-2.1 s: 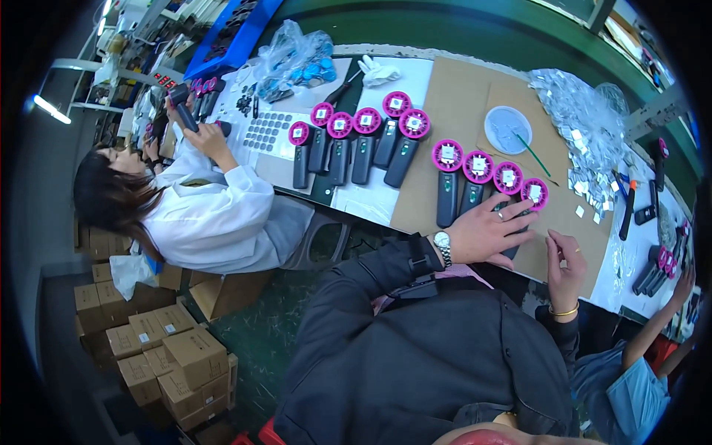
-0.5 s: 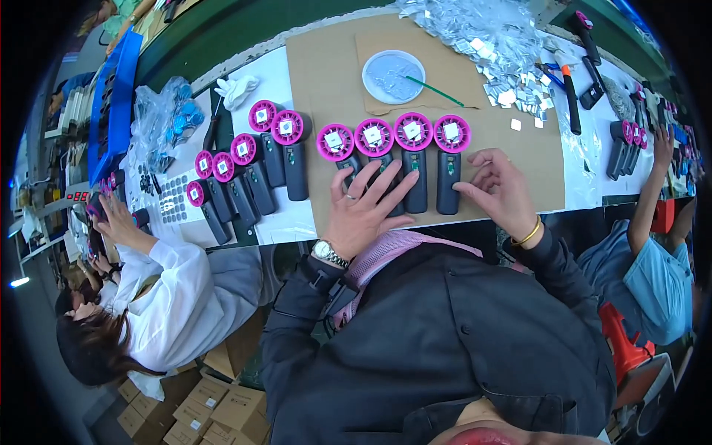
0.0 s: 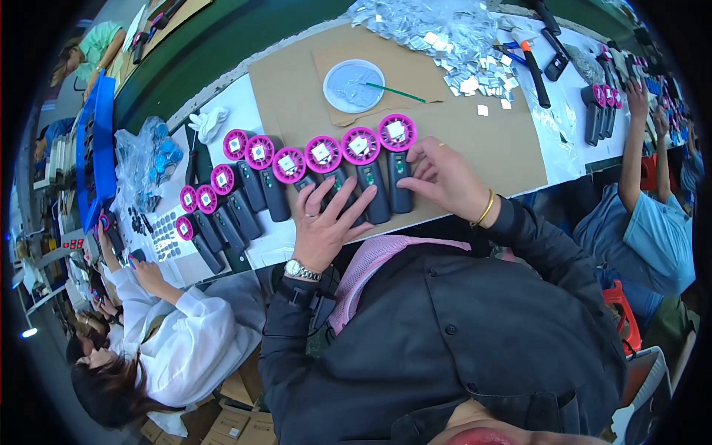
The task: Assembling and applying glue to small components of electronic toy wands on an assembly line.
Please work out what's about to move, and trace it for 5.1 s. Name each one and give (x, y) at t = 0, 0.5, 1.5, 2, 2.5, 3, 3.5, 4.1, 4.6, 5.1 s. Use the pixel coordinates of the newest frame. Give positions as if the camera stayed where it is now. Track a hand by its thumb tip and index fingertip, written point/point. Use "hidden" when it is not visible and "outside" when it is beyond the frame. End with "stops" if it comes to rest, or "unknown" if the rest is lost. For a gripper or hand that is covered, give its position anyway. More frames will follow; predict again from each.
green glue applicator stick: (397, 92) (386, 91) (413, 73) (407, 76) (409, 81) (409, 73) (423, 65) (451, 93) (429, 144) (422, 150)
black wand with pink round head: (367, 174) (357, 147) stops
black wand with pink round head: (336, 178) (326, 166) stops
left hand: (369, 226)/(372, 191) (403, 218)/(412, 175) (340, 146)/(318, 114) (393, 173)/(387, 146) (394, 156)/(381, 128) (395, 152)/(394, 136) (391, 169)/(399, 152) (386, 172)/(399, 153) (387, 169)/(397, 151) (389, 168)/(393, 155)
right hand: (404, 184)/(411, 157) (414, 108)/(407, 91) (427, 77)/(428, 73) (427, 81)/(428, 76) (426, 82)/(429, 78) (431, 77)/(430, 77) (454, 69)/(443, 70) (495, 100)/(478, 102) (463, 157)/(459, 146) (465, 170)/(449, 160)

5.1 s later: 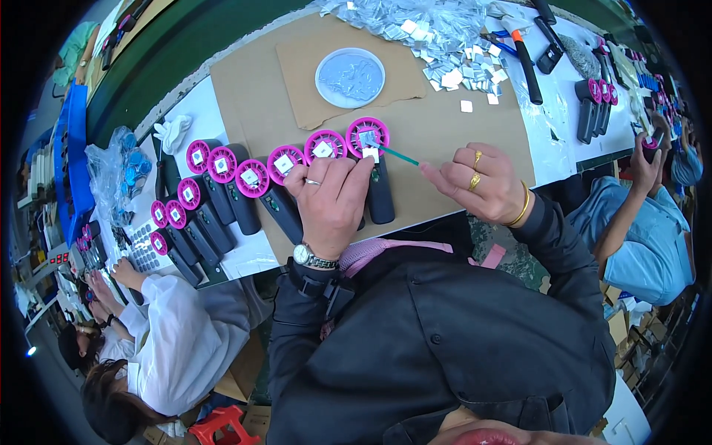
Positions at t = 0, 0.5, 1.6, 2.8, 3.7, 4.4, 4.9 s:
green glue applicator stick: (398, 155) (402, 162) (391, 63) (399, 64) (407, 70) (406, 61) (381, 131)
left hand: (363, 173)/(367, 160) (364, 167)/(363, 158) (329, 163)/(320, 141) (337, 172)/(332, 155) (331, 179)/(339, 163) (326, 186)/(339, 165) (329, 189)/(333, 169)
right hand: (447, 176)/(428, 167) (447, 174)/(438, 168) (409, 71)/(413, 64) (428, 69)/(420, 71) (422, 74)/(416, 72) (454, 70)/(441, 75) (429, 131)/(418, 131)

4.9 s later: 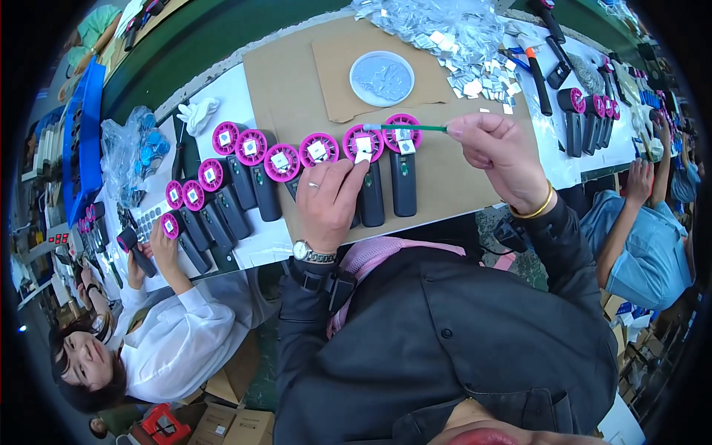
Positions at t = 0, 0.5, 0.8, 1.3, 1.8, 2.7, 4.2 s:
green glue applicator stick: (412, 127) (393, 154) (384, 159) (392, 160) (389, 170) (445, 85) (407, 81)
left hand: (354, 182)/(361, 161) (353, 178)/(361, 159) (355, 174)/(360, 161) (351, 176)/(357, 161) (352, 170)/(352, 160) (318, 156)/(314, 135) (323, 175)/(320, 163)
right hand: (455, 129)/(445, 130) (430, 170)/(422, 157) (429, 188)/(410, 172) (435, 183)/(422, 169) (432, 193)/(420, 185) (463, 99)/(460, 94) (429, 85)/(431, 82)

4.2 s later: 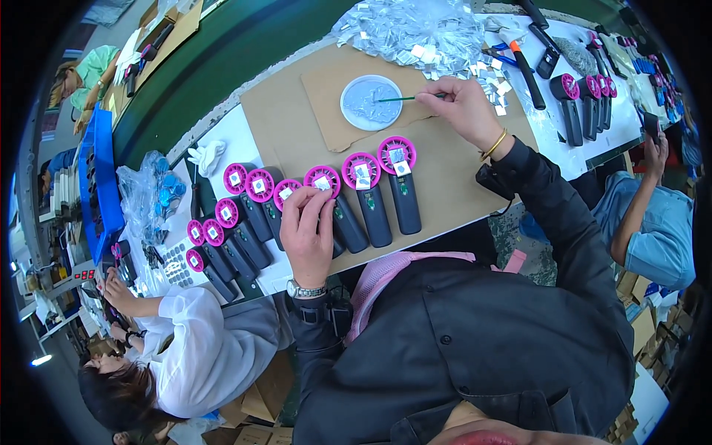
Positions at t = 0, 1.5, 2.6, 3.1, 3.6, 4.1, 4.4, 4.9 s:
green glue applicator stick: (398, 99) (414, 89) (363, 157) (344, 187) (349, 188) (356, 192) (354, 197) (410, 93)
left hand: (330, 202)/(325, 192) (334, 211)/(334, 192) (334, 204)/(330, 195) (332, 205)/(329, 195) (331, 206)/(328, 195) (329, 200)/(324, 195) (328, 200)/(322, 196) (298, 199)/(286, 184)
right hand: (420, 99)/(422, 95) (448, 89)/(440, 90) (403, 149)/(395, 146) (394, 200)/(367, 192) (400, 203)/(376, 194) (401, 204)/(379, 196) (401, 205)/(384, 202) (435, 100)/(434, 93)

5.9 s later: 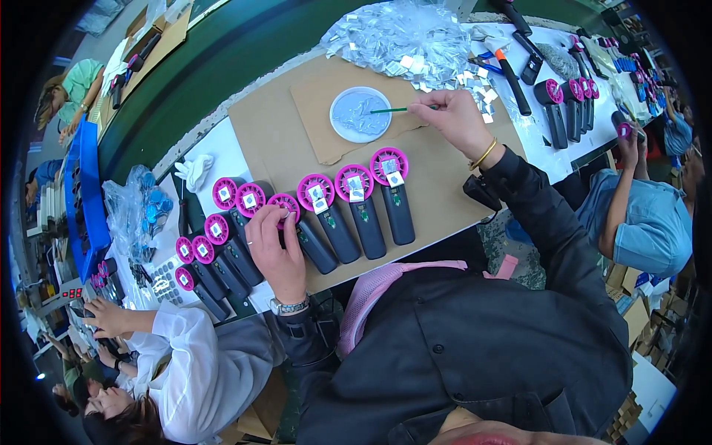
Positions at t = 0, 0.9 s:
right hand: (411, 108)/(415, 108) (428, 104)/(422, 107)

